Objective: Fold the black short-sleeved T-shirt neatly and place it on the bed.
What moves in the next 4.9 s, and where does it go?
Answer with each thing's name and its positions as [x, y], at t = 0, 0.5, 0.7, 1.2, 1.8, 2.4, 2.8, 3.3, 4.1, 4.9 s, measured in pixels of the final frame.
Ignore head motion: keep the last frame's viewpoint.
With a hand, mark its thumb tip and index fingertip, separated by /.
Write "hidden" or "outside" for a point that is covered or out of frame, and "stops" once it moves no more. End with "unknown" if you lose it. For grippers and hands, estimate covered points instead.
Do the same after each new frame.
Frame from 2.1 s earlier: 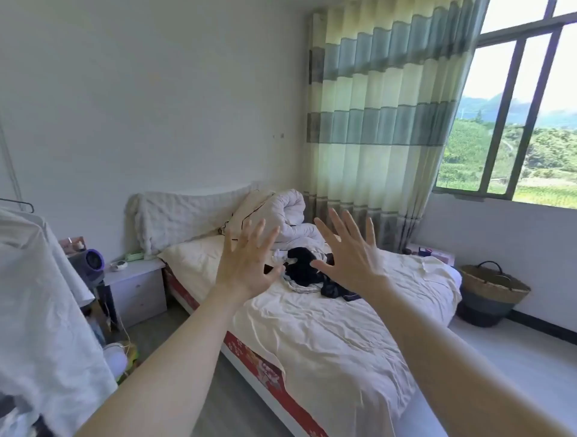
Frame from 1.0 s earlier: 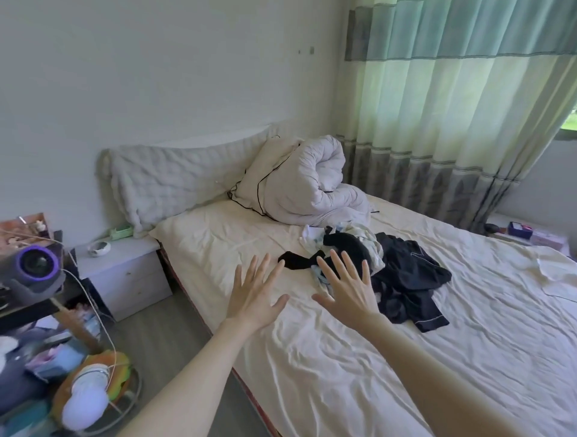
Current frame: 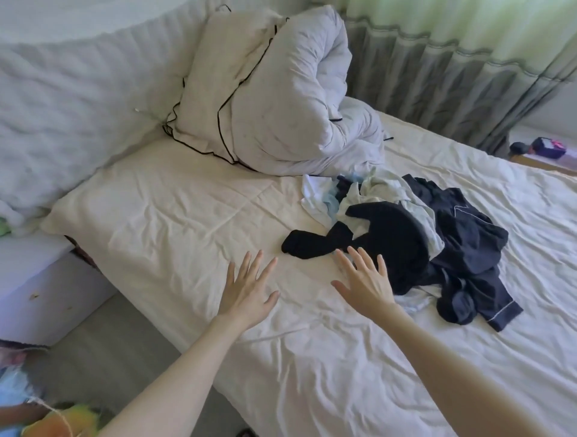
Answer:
black short-sleeved T-shirt: [393, 241] [393, 241] [389, 239] [372, 262] [334, 328] [344, 325] [362, 377] [362, 385] [255, 314] [147, 354]
left hand: [278, 286]/[273, 252] [310, 306]/[307, 286] [313, 323]/[312, 302] [330, 289]/[330, 293] [281, 389]/[277, 393] [310, 412]/[299, 410] [321, 419]/[327, 397] [331, 363]/[334, 359] [189, 284]/[197, 259] [31, 340]/[34, 326]
right hand: [333, 277]/[339, 244] [387, 254]/[400, 237] [393, 263]/[396, 257] [344, 305]/[341, 302] [328, 365]/[327, 371] [341, 365]/[336, 374] [412, 431]/[411, 435] [360, 343]/[353, 336] [265, 268]/[267, 263] [226, 297]/[224, 291]

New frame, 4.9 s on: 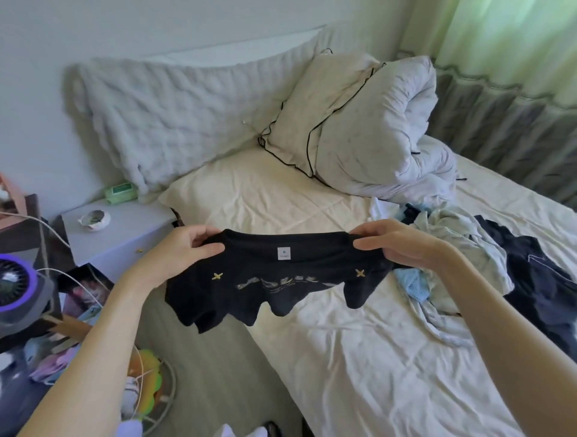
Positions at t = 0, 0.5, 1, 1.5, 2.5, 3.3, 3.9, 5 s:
black short-sleeved T-shirt: [281, 279] [329, 401] outside [346, 337] [336, 317] [332, 320] [337, 318] [342, 328]
left hand: [225, 246]/[230, 237] [254, 351]/[251, 357] [320, 369]/[317, 367] [305, 267]/[300, 268] [286, 270]/[284, 268] [274, 291]/[273, 295] [305, 301]/[302, 291] [340, 320]/[331, 301]
right hand: [351, 248]/[344, 247] [414, 353]/[415, 353] [494, 366]/[501, 384] [380, 268]/[378, 268] [339, 289]/[341, 280] [319, 304]/[322, 290] [376, 301]/[379, 295] [401, 306]/[402, 305]

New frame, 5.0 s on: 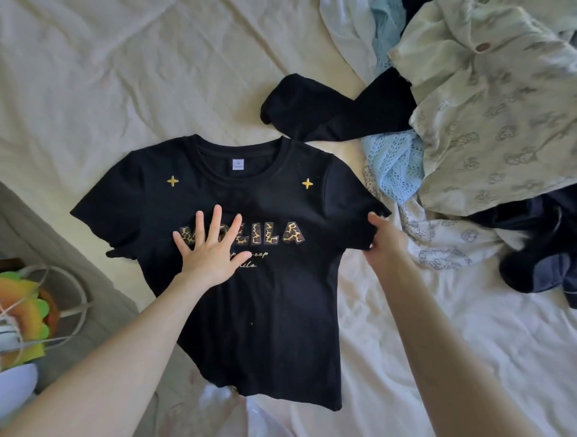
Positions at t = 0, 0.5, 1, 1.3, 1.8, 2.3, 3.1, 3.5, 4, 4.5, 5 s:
black short-sleeved T-shirt: [252, 266] [249, 264] [265, 264] [261, 263] [253, 267] [236, 273] [233, 276] [240, 270] [218, 268] [221, 267] [230, 268]
left hand: [250, 249]/[236, 213] [243, 187]/[245, 179] [313, 174]/[323, 173] [312, 177]/[305, 176] [285, 191]/[267, 171] [114, 212]/[84, 196] [212, 261]/[203, 249] [186, 244]/[164, 232] [143, 236]/[142, 234] [147, 247]/[146, 248] [156, 286]/[154, 286]
right hand: [362, 214]/[365, 210] [313, 241]/[310, 247] [313, 251]/[332, 223] [325, 259]/[313, 229] [296, 255]/[299, 229] [232, 250]/[229, 219] [252, 203]/[246, 202] [184, 166]/[203, 157] [165, 158]/[189, 155] [157, 146]/[164, 135] [213, 276]/[209, 252]

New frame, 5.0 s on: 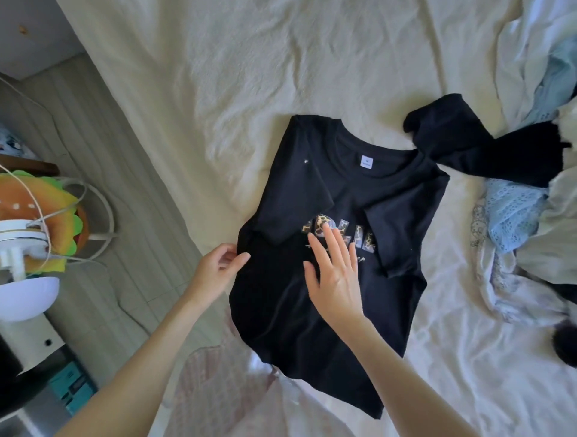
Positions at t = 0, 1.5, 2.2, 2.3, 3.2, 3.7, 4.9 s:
black short-sleeved T-shirt: [329, 261] [328, 315] [351, 328] [355, 310] [353, 234] [343, 224] [428, 282]
left hand: [247, 253]/[246, 253] [186, 391]/[185, 374] [203, 339]/[202, 339] [218, 297]/[218, 299] [284, 189]/[288, 175] [298, 200]/[304, 171] [398, 254]/[391, 259]
right hand: [310, 263]/[312, 238] [408, 430]/[404, 432] [455, 376]/[441, 369] [467, 347]/[453, 342] [452, 237]/[448, 225] [384, 239]/[398, 211] [421, 302]/[409, 286]

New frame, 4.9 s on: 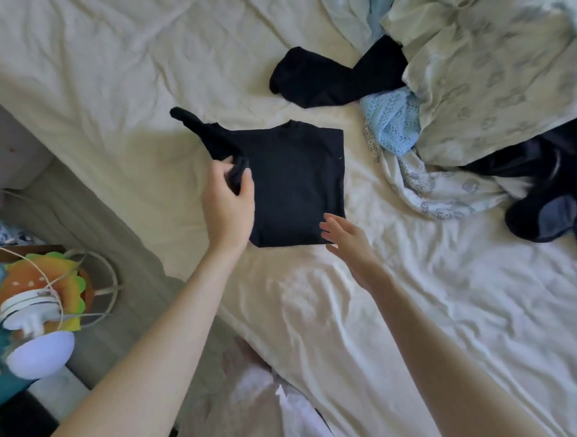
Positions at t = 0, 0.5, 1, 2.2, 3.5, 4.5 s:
black short-sleeved T-shirt: [284, 185] [302, 180] [302, 184] [306, 230] [304, 230] outside
left hand: [243, 169]/[236, 173] [279, 245]/[283, 233] [248, 253]/[270, 225] [257, 197]/[261, 201] [262, 226]/[261, 234] outside/[315, 428]
right hand: [327, 219]/[323, 215] [343, 216]/[345, 218] [340, 234]/[347, 235] [352, 187]/[341, 208] [335, 218]/[340, 225] outside

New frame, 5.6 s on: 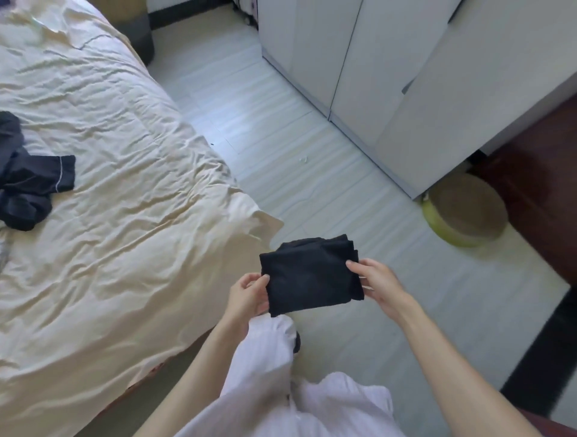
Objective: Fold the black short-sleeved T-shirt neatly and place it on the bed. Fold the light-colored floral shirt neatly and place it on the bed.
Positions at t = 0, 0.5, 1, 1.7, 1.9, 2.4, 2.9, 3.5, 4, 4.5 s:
black short-sleeved T-shirt: [311, 275] [354, 187] [312, 134] [185, 153] [163, 156] [155, 161] stops
left hand: [267, 276]/[270, 278] [320, 186]/[323, 190] [291, 149]/[293, 150] [187, 171]/[189, 170] [165, 173]/[166, 172] [162, 167]/[149, 174] [156, 166]/[135, 172] [232, 315]/[209, 342] outside outside
right hand: [345, 264]/[343, 266] [386, 169]/[382, 173] [327, 103]/[323, 107] [173, 126]/[168, 130] [147, 130]/[143, 134] [142, 142]/[133, 142] [147, 143]/[123, 146] [208, 277]/[173, 290] [172, 398]/[126, 418] outside

